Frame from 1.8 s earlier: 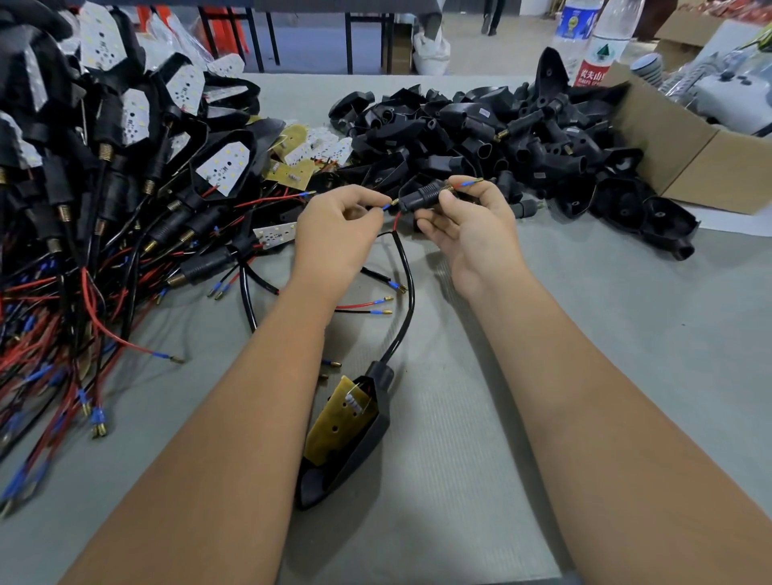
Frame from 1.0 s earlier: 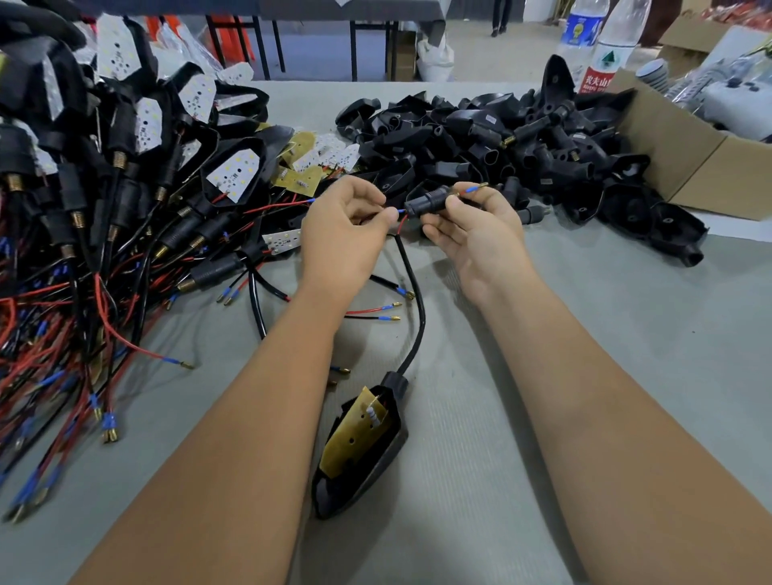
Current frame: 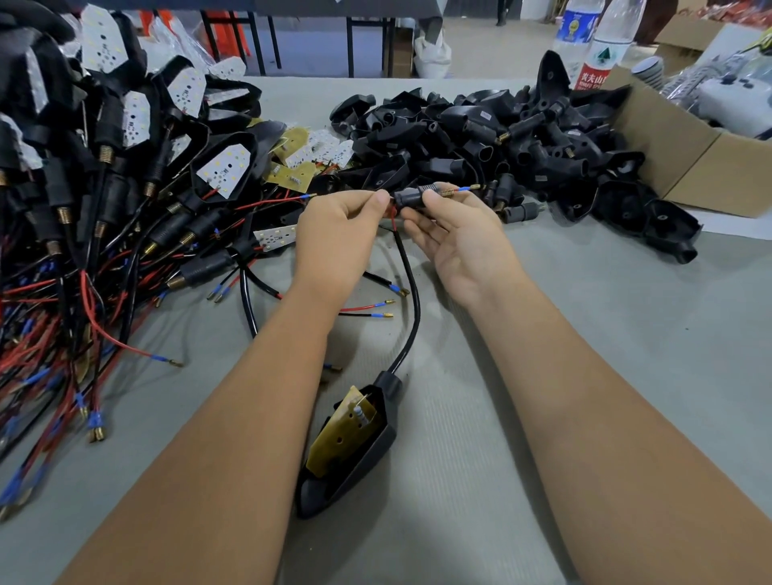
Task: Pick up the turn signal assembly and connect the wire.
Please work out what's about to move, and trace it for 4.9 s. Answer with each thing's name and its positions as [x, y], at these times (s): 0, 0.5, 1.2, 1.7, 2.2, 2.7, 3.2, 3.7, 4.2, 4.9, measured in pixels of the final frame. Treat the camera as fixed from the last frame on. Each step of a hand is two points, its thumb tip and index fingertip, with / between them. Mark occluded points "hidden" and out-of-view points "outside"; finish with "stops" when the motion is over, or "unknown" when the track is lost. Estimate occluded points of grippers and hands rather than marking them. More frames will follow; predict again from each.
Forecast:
black turn signal assembly with LED board and cable: [349, 446] [344, 454] [348, 467] [359, 465] [351, 468] [360, 464] [359, 468] [363, 468] [361, 467] [373, 444]
left hand: [381, 191]/[398, 196] [385, 200]/[390, 204] [399, 213]/[400, 202] [373, 206]/[382, 198] [383, 212]/[394, 199] [389, 210]/[396, 201] [390, 210]/[396, 203] [385, 207]/[388, 209] [383, 207]/[390, 208] [393, 212]/[386, 202]
right hand: [422, 199]/[430, 190] [418, 196]/[416, 190] [424, 181]/[439, 198] [412, 205]/[418, 191] [411, 192]/[424, 199] [416, 196]/[415, 194] [415, 183]/[419, 197] [414, 195]/[413, 194] [411, 188]/[411, 203] [417, 191]/[415, 190]

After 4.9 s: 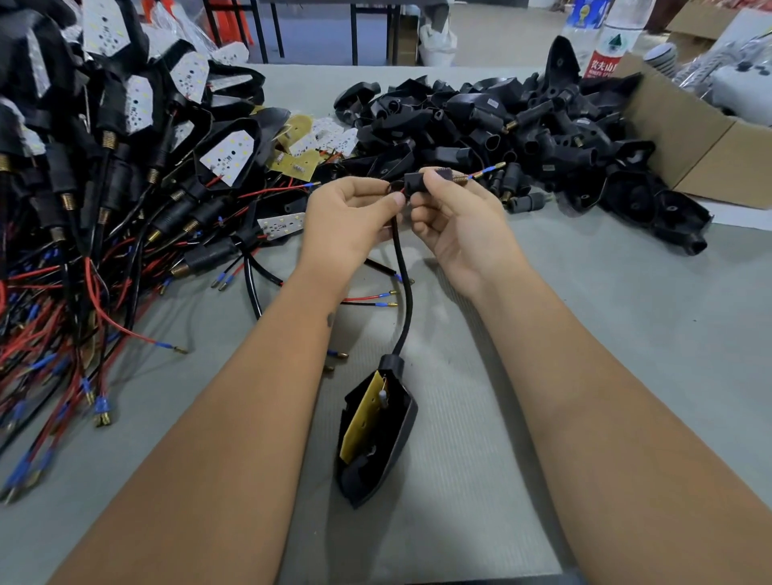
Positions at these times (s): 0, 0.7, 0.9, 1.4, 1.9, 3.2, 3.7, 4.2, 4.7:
black turn signal assembly with LED board and cable: [376, 432] [375, 437] [377, 435] [375, 424] [354, 397] [353, 392] [362, 333] [362, 300] [369, 296]
black stem connector with brass thread: [422, 180] [425, 178] [420, 177] [445, 181] [422, 192] [421, 208] [409, 217] [406, 212] [414, 223]
left hand: [398, 200]/[391, 190] [401, 194]/[398, 178] [393, 188]/[394, 185] [403, 211]/[412, 201] [390, 196]/[403, 193] [410, 193]/[424, 226] [408, 195]/[425, 232] [403, 199]/[422, 224] [407, 209]/[427, 238]
right hand: [422, 179]/[420, 178] [428, 175]/[425, 165] [423, 174]/[418, 172] [447, 162]/[439, 172] [430, 176]/[419, 188] [461, 170]/[440, 187] [512, 174]/[490, 174] [501, 175]/[494, 167] [466, 168]/[445, 181]

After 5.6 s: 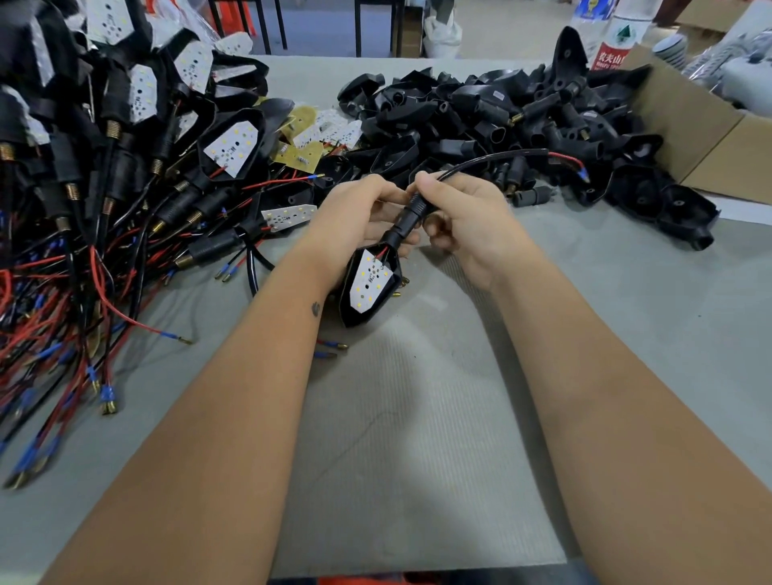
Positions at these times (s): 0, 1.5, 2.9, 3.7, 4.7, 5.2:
black turn signal assembly with LED board and cable: [370, 281] [318, 124] hidden hidden hidden hidden
black stem connector with brass thread: [414, 212] [380, 166] hidden hidden hidden hidden
left hand: [395, 196]/[410, 206] [301, 103]/[294, 105] [313, 121]/[342, 112] [316, 202]/[325, 167] [303, 182]/[305, 164] [327, 192]/[329, 202]
right hand: [417, 177]/[411, 196] [401, 166]/[393, 160] [356, 242]/[350, 235] [382, 175]/[388, 201] [346, 236]/[369, 258] [312, 138]/[300, 132]

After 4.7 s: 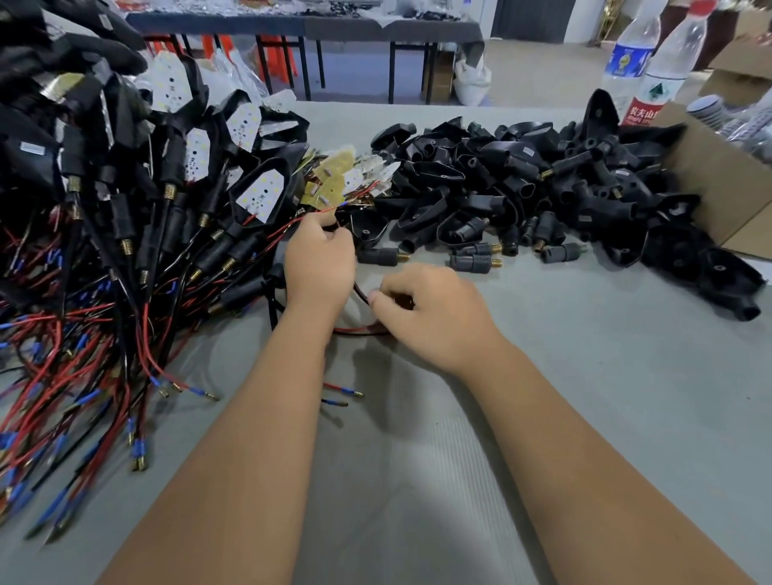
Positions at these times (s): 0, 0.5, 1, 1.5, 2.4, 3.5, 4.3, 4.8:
yellow and white LED board with cable: [328, 191] [328, 191] [327, 177] [408, 148] [585, 219] [655, 257] [663, 186] [654, 210]
black plastic turn signal housing: [681, 255] [681, 255] [681, 255] [681, 255] [681, 255] [681, 255] [677, 249] [576, 245]
black plastic turn signal housing: [731, 282] [731, 282] [731, 282] [731, 282] [731, 282] [731, 282] [731, 282] [633, 247]
left hand: [335, 232]/[337, 215] [357, 242]/[357, 252] [351, 234]/[361, 232] [368, 241]/[376, 246] [424, 230]/[422, 232] [439, 247]/[430, 266] [442, 255]/[441, 276] [441, 256]/[439, 277]
right hand: [373, 291]/[394, 313] [346, 192]/[334, 185] [319, 194]/[328, 176] [414, 170]/[406, 159] [533, 210]/[513, 216] [572, 224]/[566, 217] [579, 216]/[598, 169] [534, 208]/[561, 212]

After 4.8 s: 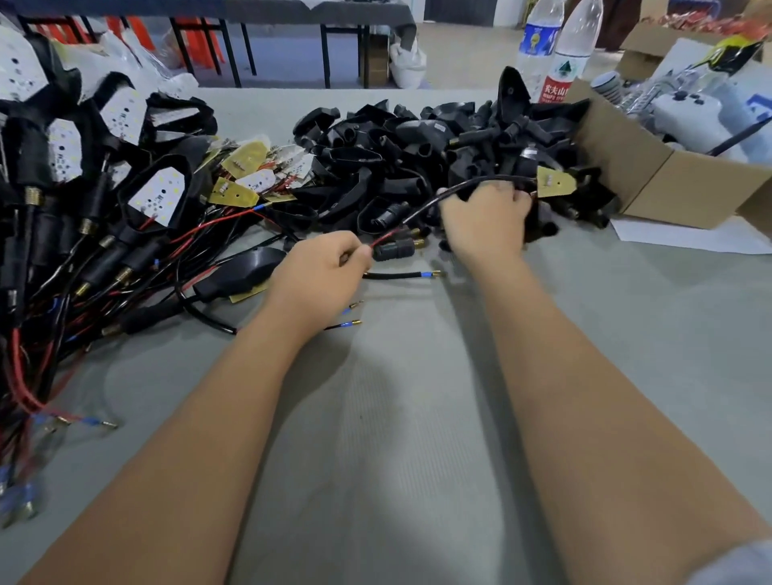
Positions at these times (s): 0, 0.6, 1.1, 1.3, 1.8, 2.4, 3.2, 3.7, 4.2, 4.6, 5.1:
yellow and white LED board with cable: [555, 182] [593, 256] [586, 301] [564, 319] [574, 315] [575, 318] [570, 323] [567, 325] [565, 325] [563, 329] [532, 317]
black plastic turn signal housing: [497, 222] [507, 241] [440, 213] [352, 247] [359, 262] [346, 237] [348, 206] [371, 212] [371, 209] [359, 201] [350, 223]
black plastic turn signal housing: [538, 220] [519, 232] [495, 247] stops
left hand: [362, 243]/[363, 266] [353, 237]/[365, 260] [332, 213]/[346, 229] [331, 215]/[348, 226] [345, 222]/[352, 229] [346, 234]/[346, 253] [350, 245]/[317, 228] [353, 242]/[337, 213] [350, 229]/[342, 205] [326, 203]/[337, 195] [275, 195]/[293, 193]
right hand: [453, 188]/[481, 190] [487, 229]/[502, 219] [436, 224]/[433, 178] [344, 271]/[334, 223] [401, 195]/[385, 199] [387, 216]/[382, 221] [378, 223]/[380, 221] [371, 224]/[371, 226] [376, 221]/[367, 226] [355, 213]/[350, 212] [415, 203]/[404, 200]

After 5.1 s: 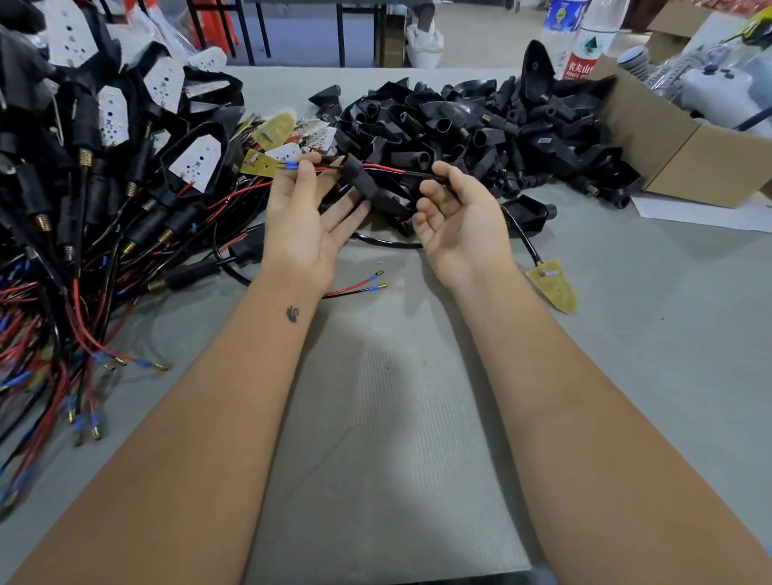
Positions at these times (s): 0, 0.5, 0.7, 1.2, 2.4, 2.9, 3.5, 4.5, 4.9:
yellow and white LED board with cable: [552, 285] [575, 165] [527, 211] [503, 196] [410, 189] [403, 192] [355, 226] [397, 282] [448, 319]
black plastic turn signal housing: [378, 192] [379, 202] [370, 193] [369, 189] [373, 187] [382, 191] [356, 225] [396, 285] [434, 311]
left hand: [308, 164]/[325, 161] [335, 177]/[370, 173] [314, 175]/[347, 172] [311, 176]/[343, 175] [332, 172]/[359, 165] [337, 174]/[371, 175] [305, 161]/[345, 191] [399, 191]/[409, 203] [323, 168]/[368, 194]
right hand: [441, 174]/[431, 170] [394, 182]/[387, 191] [418, 179]/[417, 176] [406, 182]/[414, 170] [407, 189]/[407, 199] [400, 188]/[419, 199] [379, 181]/[390, 204] [421, 178]/[418, 188] [370, 230]/[375, 237]

